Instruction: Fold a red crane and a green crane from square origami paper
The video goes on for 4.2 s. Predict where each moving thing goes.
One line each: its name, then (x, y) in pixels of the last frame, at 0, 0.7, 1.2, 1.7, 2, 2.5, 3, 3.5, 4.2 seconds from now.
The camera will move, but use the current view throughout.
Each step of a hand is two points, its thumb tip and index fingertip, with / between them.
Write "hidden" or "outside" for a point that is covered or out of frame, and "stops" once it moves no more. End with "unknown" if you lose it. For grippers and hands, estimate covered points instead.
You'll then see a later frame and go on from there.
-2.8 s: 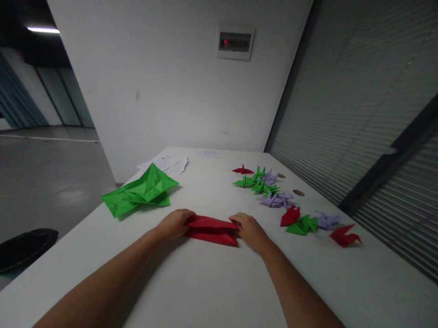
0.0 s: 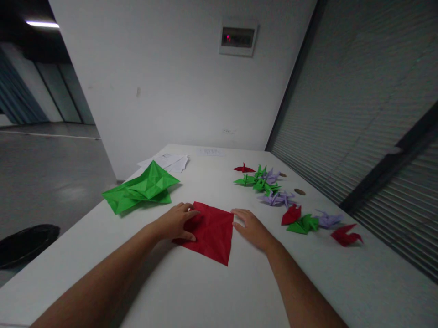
red origami paper sheet: (208, 231) (206, 229) (209, 228) (209, 227) (209, 227) (210, 228) (211, 230) (212, 219) (210, 213)
left hand: (194, 242)/(201, 213) (194, 223)/(196, 211) (193, 235)/(201, 214) (193, 239)/(200, 213) (193, 237)/(200, 216) (192, 235)/(199, 218) (198, 229)/(201, 220) (199, 213)/(201, 208) (201, 216)/(198, 216)
right hand: (235, 222)/(229, 211) (231, 230)/(226, 224) (227, 237)/(221, 220) (225, 233)/(223, 211) (223, 235)/(222, 215) (223, 235)/(221, 219) (224, 224)/(224, 227) (232, 215)/(230, 216) (230, 219)/(228, 220)

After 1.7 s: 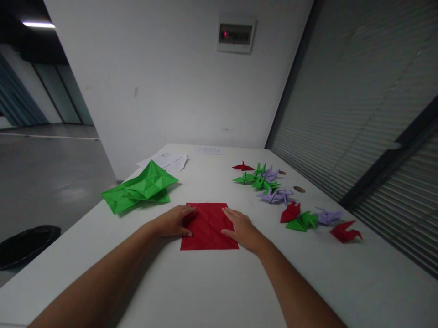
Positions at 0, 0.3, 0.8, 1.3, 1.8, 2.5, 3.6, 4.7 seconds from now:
red origami paper sheet: (208, 225) (208, 225) (208, 227) (210, 229) (210, 217) (208, 211) (205, 214) (208, 220)
left hand: (191, 238)/(199, 211) (192, 235)/(199, 214) (191, 233)/(198, 217) (197, 228)/(200, 219) (197, 212)/(199, 207) (199, 214)/(196, 214) (194, 211)/(200, 206) (202, 223)/(209, 212)
right hand: (224, 232)/(222, 209) (222, 234)/(221, 213) (222, 233)/(220, 217) (223, 222)/(223, 225) (230, 213)/(228, 214) (228, 217)/(226, 218) (229, 218)/(226, 221) (230, 214)/(228, 217)

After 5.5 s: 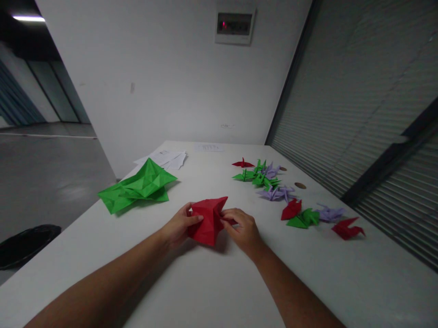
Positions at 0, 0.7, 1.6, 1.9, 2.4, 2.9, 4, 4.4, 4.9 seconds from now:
red origami paper sheet: (208, 220) (210, 221) (212, 241) (210, 242) (208, 245) (211, 237) (211, 234) (212, 229) (210, 222)
left hand: (205, 218)/(203, 204) (204, 218)/(205, 215) (212, 231)/(209, 230) (211, 230)/(205, 221) (212, 226)/(208, 226) (209, 232)/(206, 217) (203, 238)/(213, 242) (199, 237)/(209, 236) (201, 233)/(207, 226)
right hand: (223, 219)/(221, 221) (223, 224)/(219, 225) (214, 228)/(211, 234) (213, 229)/(210, 234) (213, 230)/(211, 228) (215, 227)/(216, 223) (213, 240)/(207, 220) (217, 237)/(216, 215) (217, 234)/(213, 208)

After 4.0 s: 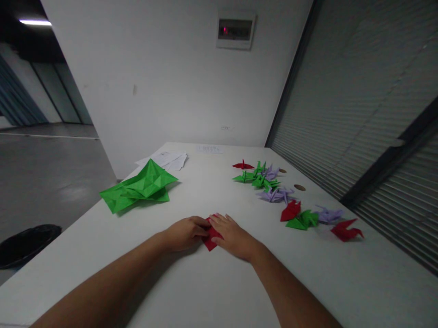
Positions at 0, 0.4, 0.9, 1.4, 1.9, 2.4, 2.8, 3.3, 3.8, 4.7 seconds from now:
red origami paper sheet: (211, 234) (212, 230) (210, 222) (208, 221) (208, 221) (211, 221) (212, 222) (213, 223) (216, 228) (217, 227)
left hand: (203, 238)/(214, 242) (199, 237)/(209, 236) (201, 233)/(207, 227) (202, 236)/(208, 228) (196, 236)/(205, 227) unknown
right hand: (213, 240)/(207, 220) (218, 237)/(216, 216) (217, 234)/(214, 208) (205, 250)/(205, 222) (215, 243)/(217, 218) (219, 240)/(217, 219) (231, 229)/(217, 221) (226, 229)/(217, 227) (223, 226)/(221, 224) (227, 219)/(224, 219)

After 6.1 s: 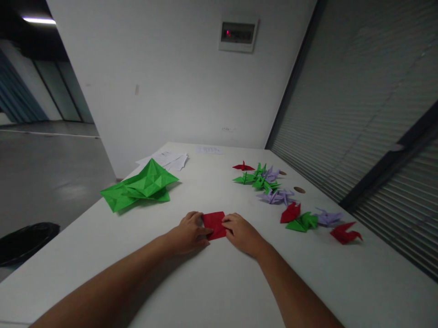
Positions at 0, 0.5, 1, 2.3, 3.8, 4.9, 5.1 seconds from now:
left hand: (207, 244)/(214, 233) (208, 244)/(215, 233) (203, 232)/(215, 232) (210, 257)/(219, 241) (207, 260)/(220, 241) stops
right hand: (227, 229)/(219, 229) (225, 233)/(211, 223) (224, 234)/(213, 227) (226, 229)/(214, 226) (220, 242)/(213, 220) (224, 226)/(218, 217) (224, 222)/(218, 218)

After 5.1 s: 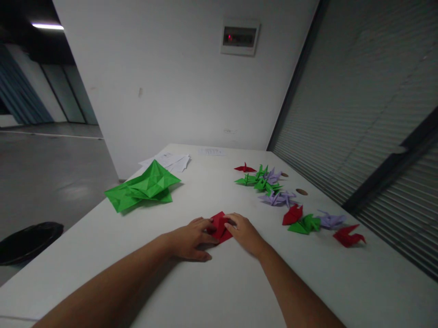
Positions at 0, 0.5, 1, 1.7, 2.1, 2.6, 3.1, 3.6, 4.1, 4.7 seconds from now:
red origami paper sheet: (221, 228) (223, 227) (227, 218) (214, 224) (218, 232) (221, 235) (219, 228) (221, 228) (221, 229) (219, 233)
left hand: (208, 262)/(220, 243) (210, 258)/(221, 240) (221, 238)/(227, 215) (213, 218)/(211, 217) (217, 228)/(214, 218) (214, 247)/(221, 244) (212, 243)/(219, 235) (210, 243)/(219, 237) (210, 244)/(219, 237) (212, 245)/(222, 244)
right hand: (226, 223)/(221, 219) (228, 221)/(227, 219) (230, 217)/(228, 212) (223, 227)/(220, 216) (223, 220)/(226, 214) (225, 224)/(225, 222) (231, 230)/(219, 223) (239, 234)/(223, 223) (238, 232)/(222, 224) (229, 231)/(222, 226)

